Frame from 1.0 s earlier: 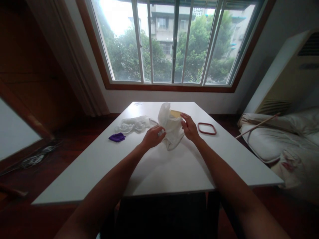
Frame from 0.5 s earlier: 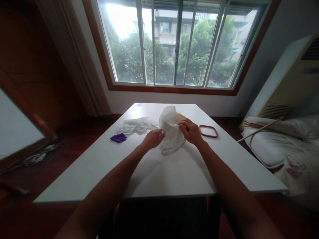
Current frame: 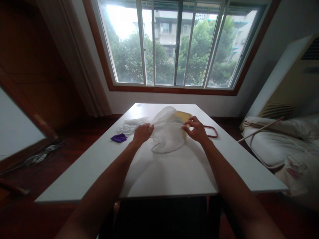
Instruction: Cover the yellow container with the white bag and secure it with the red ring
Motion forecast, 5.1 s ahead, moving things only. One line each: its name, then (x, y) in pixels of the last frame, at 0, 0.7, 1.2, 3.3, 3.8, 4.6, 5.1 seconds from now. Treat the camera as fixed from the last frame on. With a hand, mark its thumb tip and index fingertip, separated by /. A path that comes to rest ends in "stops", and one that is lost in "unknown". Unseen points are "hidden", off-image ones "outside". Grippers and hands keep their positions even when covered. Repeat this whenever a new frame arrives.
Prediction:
white plastic bag with contents: (167, 131) (157, 144) (158, 146) (152, 135) (165, 144) (169, 143) (169, 141)
yellow plastic container: (183, 121) (171, 123) (167, 126) (182, 124) (178, 120) (172, 116) (172, 116)
left hand: (153, 126)/(150, 131) (164, 131)/(156, 116) (164, 139)/(149, 123) (147, 124)/(147, 124) (161, 139)/(163, 139) (166, 145)/(168, 144) (168, 150)/(171, 146)
right hand: (182, 127)/(185, 125) (166, 143)/(170, 137) (169, 140)/(166, 138) (186, 125)/(187, 121) (184, 125)/(184, 120) (180, 127)/(176, 124) (173, 142)/(172, 128)

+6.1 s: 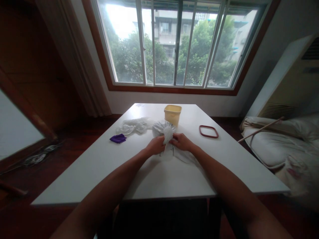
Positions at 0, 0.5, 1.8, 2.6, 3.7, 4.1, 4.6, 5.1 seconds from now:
left hand: (165, 145)/(168, 142) (159, 133)/(155, 135) (163, 142)/(161, 126) (155, 136)/(155, 134) (153, 133)/(153, 128) (155, 127)/(150, 120) (164, 139)/(158, 130) (159, 143)/(155, 136)
right hand: (171, 142)/(170, 140) (188, 130)/(186, 130) (174, 143)/(177, 130) (178, 138)/(180, 137) (184, 133)/(185, 132) (180, 136)/(181, 134) (178, 138)/(178, 136) (180, 136)/(181, 134)

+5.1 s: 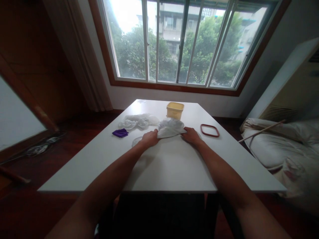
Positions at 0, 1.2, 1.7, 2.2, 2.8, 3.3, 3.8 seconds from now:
left hand: (161, 139)/(157, 133) (167, 144)/(168, 140) (167, 141)/(166, 141) (162, 127)/(161, 130) (167, 135)/(165, 138) (180, 145)/(177, 152) (178, 143)/(179, 140)
right hand: (182, 133)/(182, 132) (171, 144)/(168, 140) (170, 139)/(167, 137) (174, 135)/(175, 136) (193, 120)/(191, 122) (177, 133)/(172, 126) (175, 132)/(177, 138)

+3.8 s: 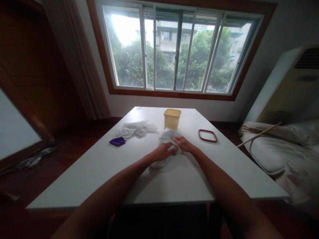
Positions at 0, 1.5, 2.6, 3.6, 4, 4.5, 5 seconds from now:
left hand: (176, 150)/(177, 146) (169, 142)/(169, 142) (173, 143)/(168, 142) (172, 142)/(168, 148) (172, 144)/(172, 142) (166, 133)/(166, 136) (167, 137)/(166, 134)
right hand: (173, 139)/(175, 145) (172, 140)/(175, 141) (175, 140)/(175, 137) (173, 141)/(174, 139) (175, 141)/(176, 139) (167, 144)/(168, 135) (170, 140)/(171, 140)

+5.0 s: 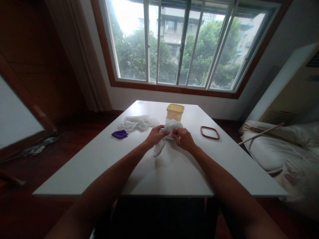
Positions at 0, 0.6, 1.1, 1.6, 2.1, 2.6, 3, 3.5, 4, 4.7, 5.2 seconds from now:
white plastic bag with contents: (171, 130) (170, 130) (168, 130) (171, 134) (169, 134) (169, 134) (169, 133) (170, 134) (163, 130) (170, 134) (171, 135)
left hand: (170, 132)/(169, 129) (169, 132)/(167, 130) (165, 127)/(164, 127) (170, 131)/(172, 127) (169, 128)/(171, 129) (170, 129)/(171, 130) (166, 128)/(164, 127) (165, 131)/(163, 130) (151, 125)/(147, 128) (170, 130)/(172, 129) (172, 133)/(172, 129)
right hand: (172, 135)/(173, 135) (174, 134)/(177, 138) (177, 133)/(179, 137) (176, 137)/(178, 138) (177, 135)/(175, 130) (175, 134)/(177, 136) (182, 129)/(182, 130) (190, 125)/(189, 126) (197, 124)/(197, 126) (171, 143)/(168, 142) (171, 141)/(172, 129)

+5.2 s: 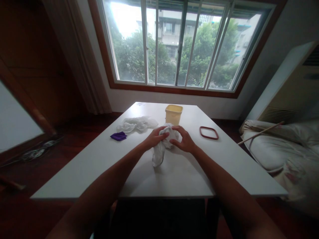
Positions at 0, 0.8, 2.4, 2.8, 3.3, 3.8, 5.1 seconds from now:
white plastic bag with contents: (169, 136) (169, 135) (199, 122) (194, 121) stops
empty white plastic bag: (137, 124) (137, 124) (137, 124) (137, 124) (137, 124) (143, 125) (164, 137)
left hand: (170, 134)/(171, 130) (152, 124)/(152, 126) (166, 145)/(166, 140) (157, 136)/(156, 133) (142, 134)/(137, 132) (154, 137)/(150, 139) (155, 130)/(158, 129)
right hand: (170, 142)/(170, 130) (176, 133)/(177, 135) (207, 126)/(211, 123) (201, 126)/(203, 123) (175, 140)/(174, 141) (173, 143)/(172, 144) (176, 131)/(179, 137)

